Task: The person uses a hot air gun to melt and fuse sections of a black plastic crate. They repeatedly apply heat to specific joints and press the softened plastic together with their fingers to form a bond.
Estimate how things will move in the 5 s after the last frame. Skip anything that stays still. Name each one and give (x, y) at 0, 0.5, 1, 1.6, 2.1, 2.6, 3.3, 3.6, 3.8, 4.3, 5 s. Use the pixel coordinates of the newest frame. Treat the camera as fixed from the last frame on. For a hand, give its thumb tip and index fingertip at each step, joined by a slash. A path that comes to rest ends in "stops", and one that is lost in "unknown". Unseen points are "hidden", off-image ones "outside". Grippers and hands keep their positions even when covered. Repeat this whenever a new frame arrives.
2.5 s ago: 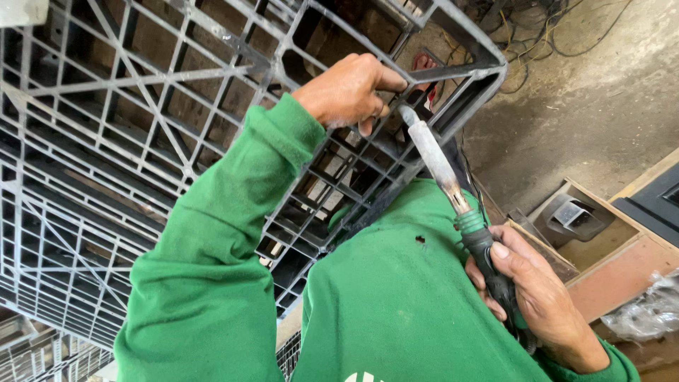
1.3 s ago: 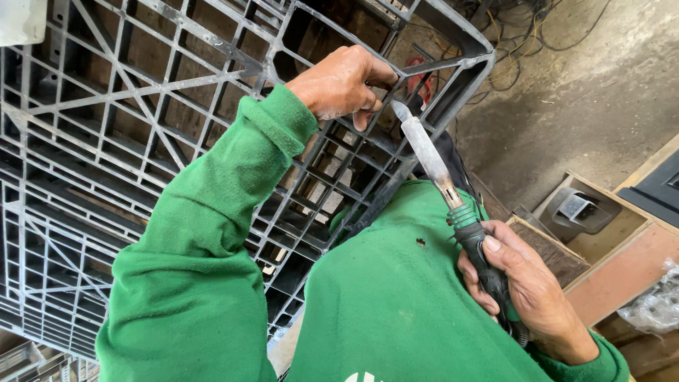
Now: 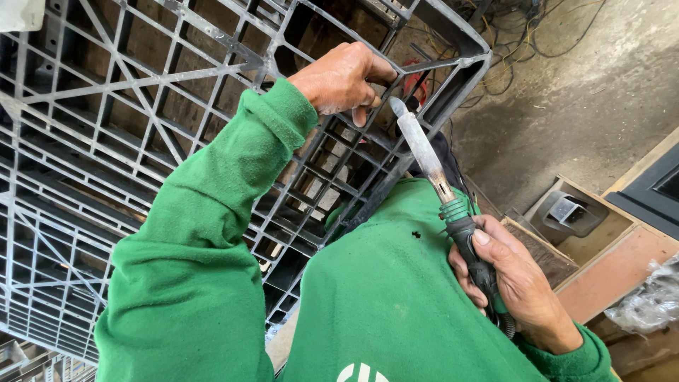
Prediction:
soldering iron with green and black handle: (451, 205) (450, 204) (467, 198) (467, 196) (471, 191) (479, 187) (485, 190) (491, 183) (494, 174) (503, 159) (507, 157)
left hand: (372, 99)/(393, 81) (372, 98)/(396, 77) (373, 100)/(400, 86) (375, 105)/(396, 93) (375, 106)/(393, 92) (373, 106)/(394, 86) (373, 108)/(394, 86) (373, 107)/(392, 91) (370, 108)/(381, 100) (370, 108)/(378, 102) (369, 106)/(377, 103)
right hand: (482, 231)/(456, 231) (482, 231)/(457, 231) (477, 244)/(492, 201) (478, 237)/(489, 195) (486, 231)/(494, 187) (495, 227)/(501, 178) (502, 233)/(509, 185) (519, 232)/(517, 180) (534, 224)/(526, 172) (548, 200)/(532, 147) (547, 202)/(541, 146)

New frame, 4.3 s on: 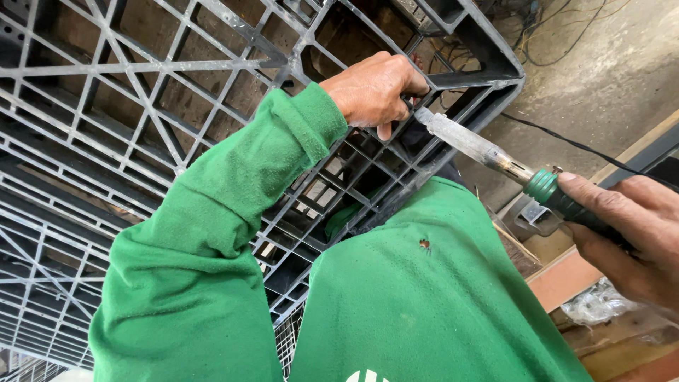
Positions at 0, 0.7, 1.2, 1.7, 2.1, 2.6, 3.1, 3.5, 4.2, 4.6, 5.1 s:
soldering iron with green and black handle: (533, 181) (537, 180) (535, 181) (493, 222) (480, 213) (480, 213) (476, 213) (475, 214) (487, 214) (517, 192) (523, 165)
left hand: (400, 113)/(408, 108) (399, 111)/(407, 109) (399, 112)/(409, 109) (393, 103)/(421, 95) (389, 101)/(420, 95) (390, 100)/(420, 96) (388, 99)/(419, 92) (388, 98)/(417, 94) (385, 99)/(420, 91) (381, 97)/(420, 79) (386, 100)/(407, 99)
right hand: (573, 226)/(567, 174) (573, 228)/(574, 173) (577, 233)/(572, 174) (512, 265)/(500, 239) (503, 249)/(483, 252) (507, 247)/(480, 238) (500, 247)/(476, 250) (501, 248)/(476, 248) (495, 262)/(507, 219) (548, 250)/(540, 195) (575, 208)/(548, 169)

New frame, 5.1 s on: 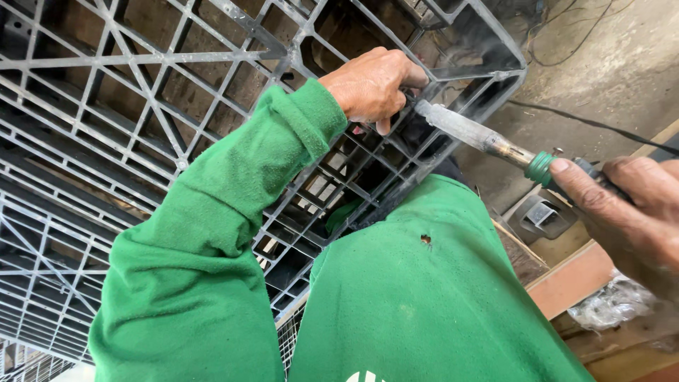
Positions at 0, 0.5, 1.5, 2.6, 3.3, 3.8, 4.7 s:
soldering iron with green and black handle: (533, 164) (544, 169) (496, 204) (514, 187) (488, 214) (486, 202) (570, 43)
left hand: (392, 97)/(413, 97) (388, 98)/(411, 100) (389, 104)/(415, 93) (380, 100)/(413, 98) (383, 97)/(424, 85) (386, 93)/(420, 87) (409, 94)/(406, 70)
right hand: (586, 209)/(558, 169) (595, 229)/(579, 175) (534, 236)/(499, 219) (566, 246)/(533, 193) (526, 247)/(496, 222) (521, 237)/(495, 212) (559, 112)/(596, 50)

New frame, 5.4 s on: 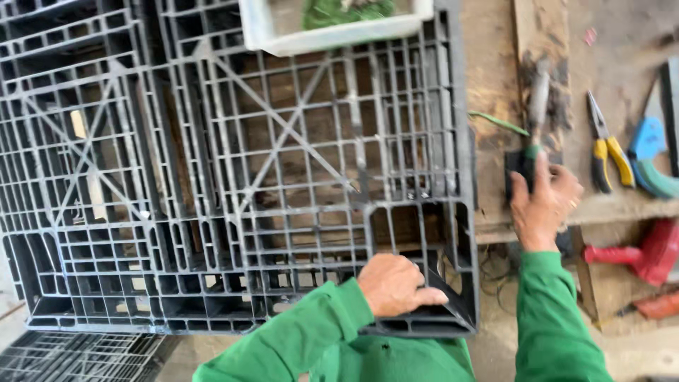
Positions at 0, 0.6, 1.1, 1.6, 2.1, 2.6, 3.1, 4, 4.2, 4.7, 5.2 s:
soldering iron with green and black handle: (536, 140) hidden hidden hidden hidden hidden hidden hidden hidden hidden (478, 250)
small crumpled white rag: hidden hidden (471, 261) (445, 324) (419, 292) (418, 293) (423, 296) (414, 299) (409, 300) (434, 344) (402, 284)
left hand: (444, 300)/(403, 294) (445, 308)/(406, 301) (415, 282)/(420, 280) (418, 278)/(421, 284) (416, 283)/(425, 282) (411, 285)/(423, 283) (414, 287)/(426, 283) (423, 286)/(428, 289) (419, 281)/(424, 285) (392, 244)/(395, 235) (372, 280)/(373, 266)
right hand: (515, 170)/(540, 146) (338, 48)/(334, 36) (468, 259)/(476, 247) (442, 325)/(451, 315) (428, 298)/(431, 289) (428, 298)/(432, 297) (437, 303)/(435, 295) (425, 293)/(427, 300) (417, 290)/(416, 295) (440, 342)/(438, 341) (412, 295)/(414, 286)

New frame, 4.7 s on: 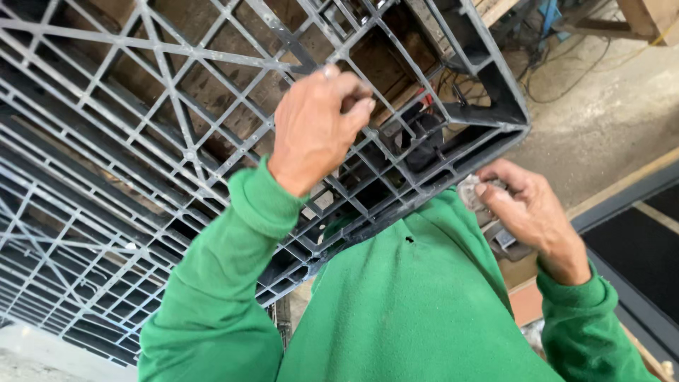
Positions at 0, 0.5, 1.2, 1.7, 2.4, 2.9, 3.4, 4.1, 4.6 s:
small crumpled white rag: (472, 191) (408, 148) hidden hidden hidden hidden hidden hidden hidden
left hand: (370, 109)/(368, 96) (374, 164)/(366, 148) (374, 168)/(364, 160) (395, 169)/(402, 180) (400, 169)/(393, 175) (395, 169)/(399, 185) (398, 175)/(407, 171) (407, 183)/(410, 162) (377, 173)/(366, 161)
right hand: (478, 187)/(476, 186) (424, 155)/(421, 144) (395, 157)/(405, 149) (396, 160)/(408, 152) (404, 157)/(413, 150) (404, 156)/(414, 150) (403, 155)/(398, 141) (400, 149)/(400, 142) (399, 156)/(398, 145)

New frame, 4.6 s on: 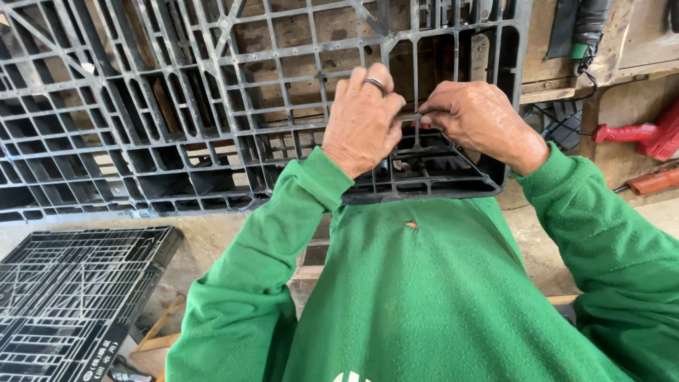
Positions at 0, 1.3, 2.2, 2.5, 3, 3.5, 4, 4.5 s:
soldering iron with green and black handle: (592, 19) (592, 19) (592, 19) (592, 19) outside (548, 237) (512, 248) (525, 230)
left hand: (397, 125)/(395, 107) (414, 110)/(413, 99) (415, 110)/(416, 94) (424, 113)/(425, 100) (426, 114)/(425, 106) (434, 103)/(432, 80) (430, 103)/(426, 77) (425, 110)/(421, 83)
right hand: (424, 119)/(426, 112) (415, 131)/(433, 133) outside outside (651, 37)/(669, 18) (576, 283)/(586, 238) (577, 300)/(550, 263) (602, 267)/(564, 238)

